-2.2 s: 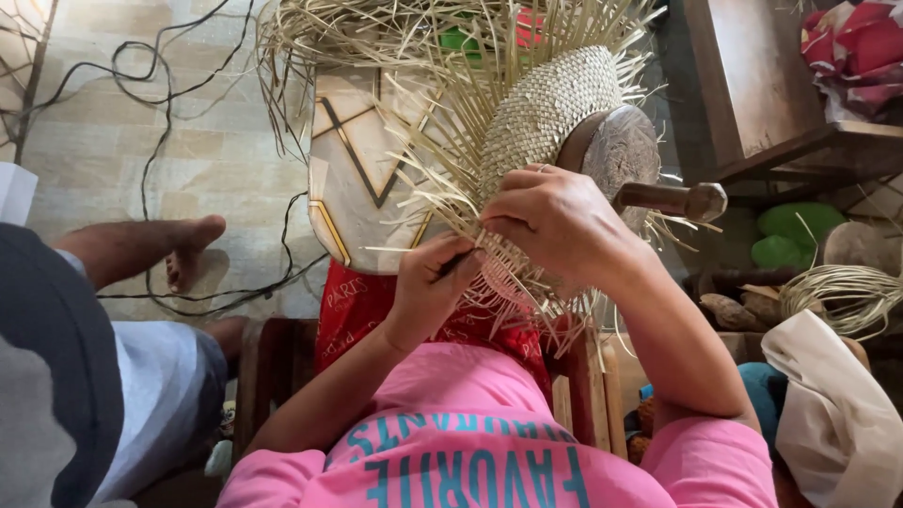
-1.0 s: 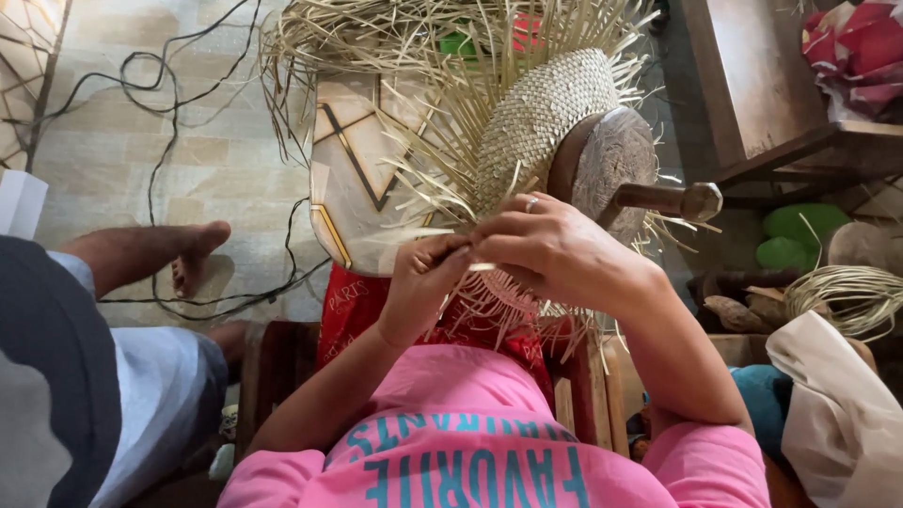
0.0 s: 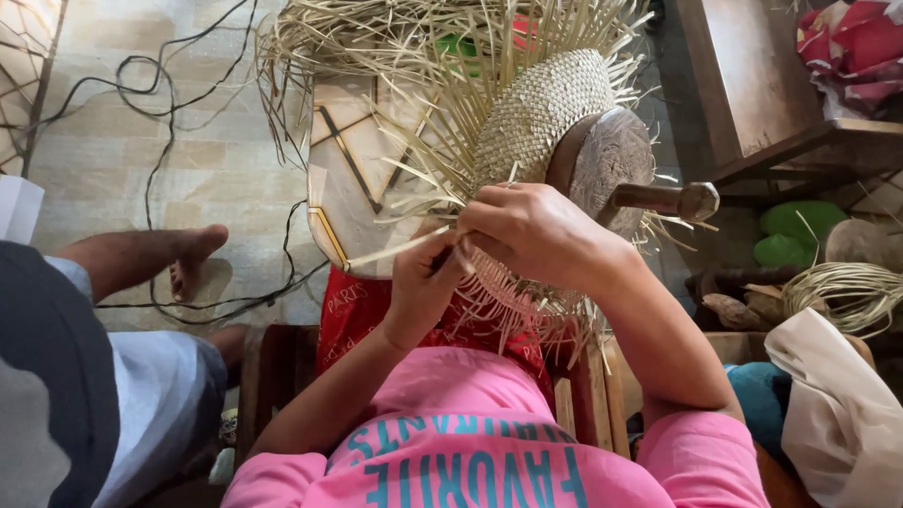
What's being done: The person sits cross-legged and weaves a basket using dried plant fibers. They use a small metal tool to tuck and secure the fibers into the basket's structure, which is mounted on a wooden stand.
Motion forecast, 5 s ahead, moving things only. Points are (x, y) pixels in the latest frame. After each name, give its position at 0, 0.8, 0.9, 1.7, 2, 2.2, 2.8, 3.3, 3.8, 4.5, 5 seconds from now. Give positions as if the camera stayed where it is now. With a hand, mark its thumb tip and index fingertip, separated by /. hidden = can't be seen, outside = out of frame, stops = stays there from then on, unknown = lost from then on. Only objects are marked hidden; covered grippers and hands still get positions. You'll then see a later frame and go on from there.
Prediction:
left hand: (470, 239)/(464, 273) (469, 220)/(487, 246) (476, 231)/(480, 255) (480, 235)/(483, 249) (480, 226)/(485, 240) (481, 234)/(473, 247) (473, 228)/(469, 240) (466, 247)/(476, 246) (480, 258)/(477, 258) (475, 246)/(479, 262) (471, 247)/(483, 252)
right hand: (464, 237)/(467, 237) (479, 238)/(466, 243) (469, 227)/(460, 228) (473, 229)/(479, 226) (499, 290)/(495, 296) (485, 248)/(473, 251) (440, 300)/(443, 315) (462, 245)/(463, 247) (473, 232)/(489, 244) (488, 219)/(489, 214) (464, 254)/(462, 228)

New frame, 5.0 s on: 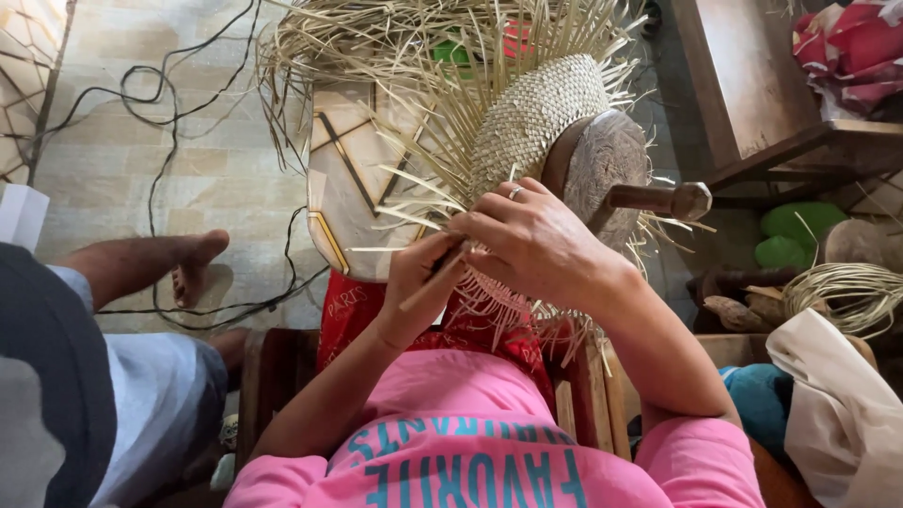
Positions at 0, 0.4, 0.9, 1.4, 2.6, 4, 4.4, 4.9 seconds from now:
left hand: (467, 249)/(479, 253) (468, 246)/(478, 259) (467, 235)/(475, 246) (468, 235)/(475, 252) (476, 238)/(468, 246) (462, 235)/(458, 236) (468, 238)/(465, 235) (461, 243)/(469, 245)
right hand: (459, 254)/(458, 229) (472, 255)/(480, 253) (465, 251)/(462, 247) (465, 227)/(463, 230) (460, 212)/(462, 212) (434, 294)/(438, 299) (417, 310)/(424, 311) (470, 238)/(487, 256)

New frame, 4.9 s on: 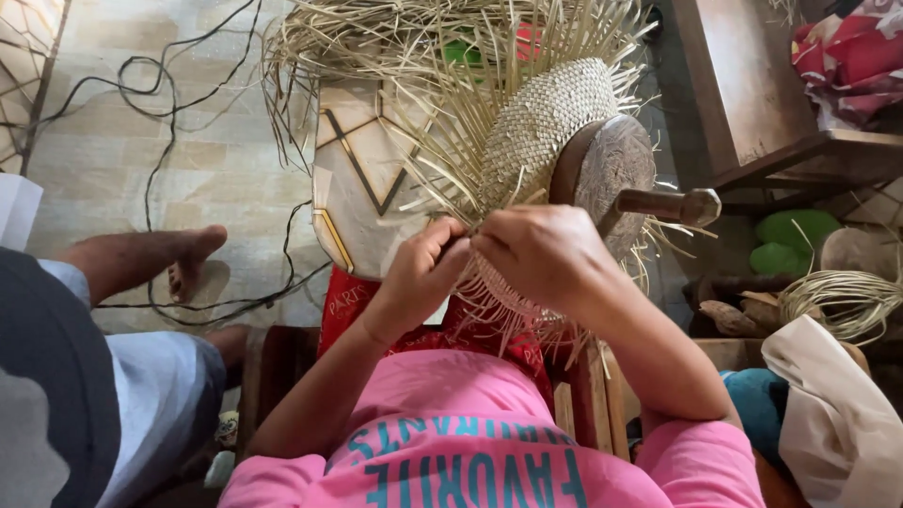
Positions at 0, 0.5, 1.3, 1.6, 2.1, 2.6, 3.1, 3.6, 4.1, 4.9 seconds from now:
left hand: (469, 243)/(477, 246) (479, 241)/(479, 256) (473, 237)/(487, 235) (474, 236)/(484, 240) (469, 237)/(477, 243) (477, 236)/(480, 247) (474, 237)/(484, 246) (478, 234)/(482, 246) (479, 239)/(483, 244) (476, 223)/(478, 223)
right hand: (479, 238)/(496, 257) (483, 220)/(482, 233) (466, 245)/(470, 243) (486, 248)/(493, 253) (469, 247)/(474, 247) (475, 222)/(469, 223) (467, 208)/(460, 208) (492, 243)/(479, 237) (425, 210)/(452, 215) (470, 203)/(467, 207)

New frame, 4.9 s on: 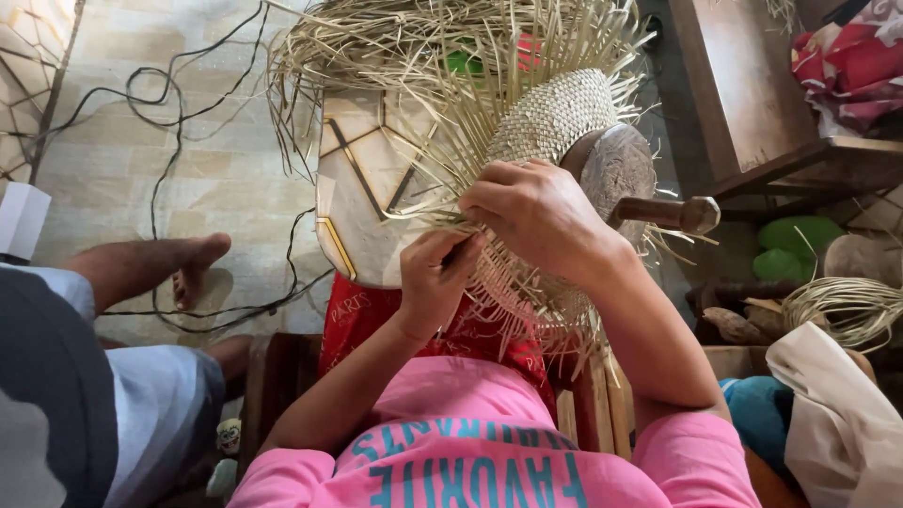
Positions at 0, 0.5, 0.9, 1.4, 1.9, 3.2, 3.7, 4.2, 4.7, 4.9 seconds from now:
woven straw basket on wooden mold: (563, 178) (566, 177) (570, 175) (571, 177) (568, 177) (568, 180) (572, 189) (576, 192) (571, 174) (568, 168)
left hand: (479, 230)/(480, 230) (485, 235)/(479, 239) (485, 233)/(478, 248) (483, 225)/(485, 251) (484, 226)/(479, 250) (468, 267)/(454, 238) (471, 243)/(474, 239) (471, 246)/(474, 242) (481, 253)/(483, 256) (478, 245)/(481, 256)
right hand: (472, 209)/(470, 213) (454, 215)/(468, 210) (461, 200)/(474, 196) (511, 214)/(514, 217) (498, 222)/(513, 220) (425, 320)/(428, 321) (430, 354)/(425, 347) (480, 232)/(499, 257) (469, 222)/(481, 224) (472, 225)/(478, 223)

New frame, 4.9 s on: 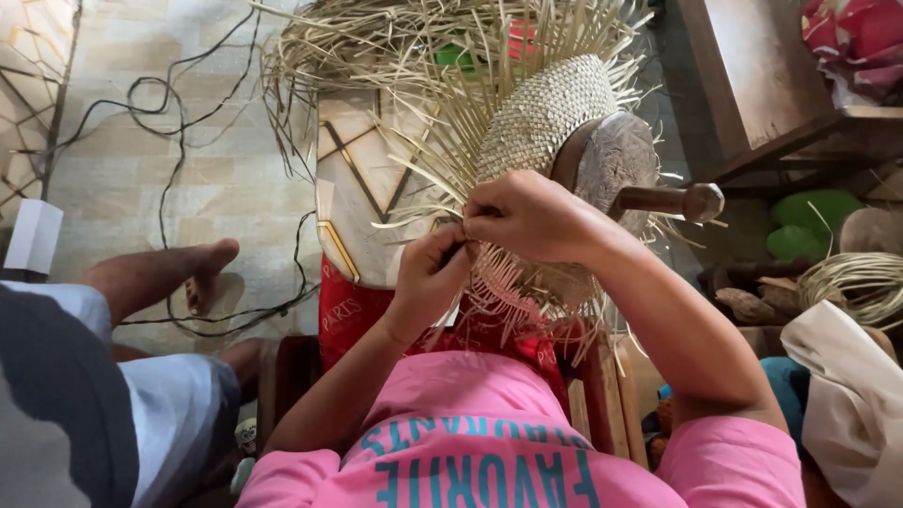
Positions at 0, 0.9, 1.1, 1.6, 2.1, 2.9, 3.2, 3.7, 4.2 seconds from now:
left hand: (474, 248)/(478, 260) (471, 242)/(476, 255) (460, 238)/(465, 263) (471, 234)/(477, 240) (464, 231)/(486, 233) (473, 224)/(475, 248) (474, 219)/(474, 245) (475, 229)/(478, 242) (475, 225)/(477, 236)
right hand: (466, 229)/(473, 226) (470, 240)/(473, 233) (464, 239)/(463, 223) (478, 249)/(470, 246) (458, 230)/(460, 231) (491, 225)/(490, 231) (483, 230)/(478, 233) (464, 188)/(462, 180) (495, 251)/(490, 261)

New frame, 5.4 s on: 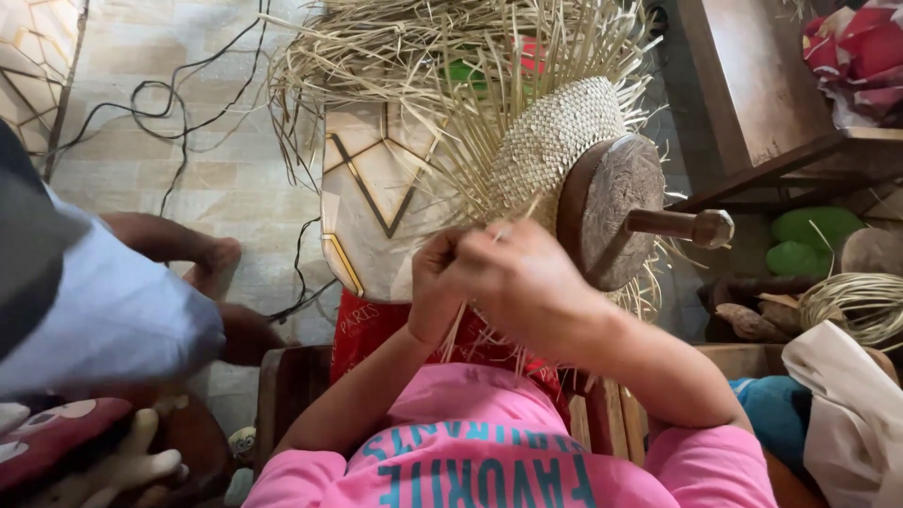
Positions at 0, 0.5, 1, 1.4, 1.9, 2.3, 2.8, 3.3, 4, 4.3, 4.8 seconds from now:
woven straw basket on wooden mold: (569, 185) (568, 189) (573, 191) (578, 192) (584, 194) (581, 196) (579, 201) stops
left hand: (475, 253)/(472, 245) (455, 275)/(456, 255) (470, 254)/(475, 241) (471, 257)/(477, 251) (488, 299)/(487, 290) (477, 292)/(475, 291) (475, 288)/(466, 315) (476, 292)/(458, 320) (475, 294)/(472, 312) (475, 292)/(482, 285) (474, 294)/(479, 286)
right hand: (462, 264)/(469, 276) (406, 356)/(420, 368) (779, 299)/(791, 291) (711, 204)/(707, 202) (714, 252)/(709, 265) (711, 249)/(695, 265) (764, 285)/(730, 253) (776, 294)/(738, 271) (785, 297)/(751, 292) (773, 345)/(748, 329) (525, 190)/(521, 179)

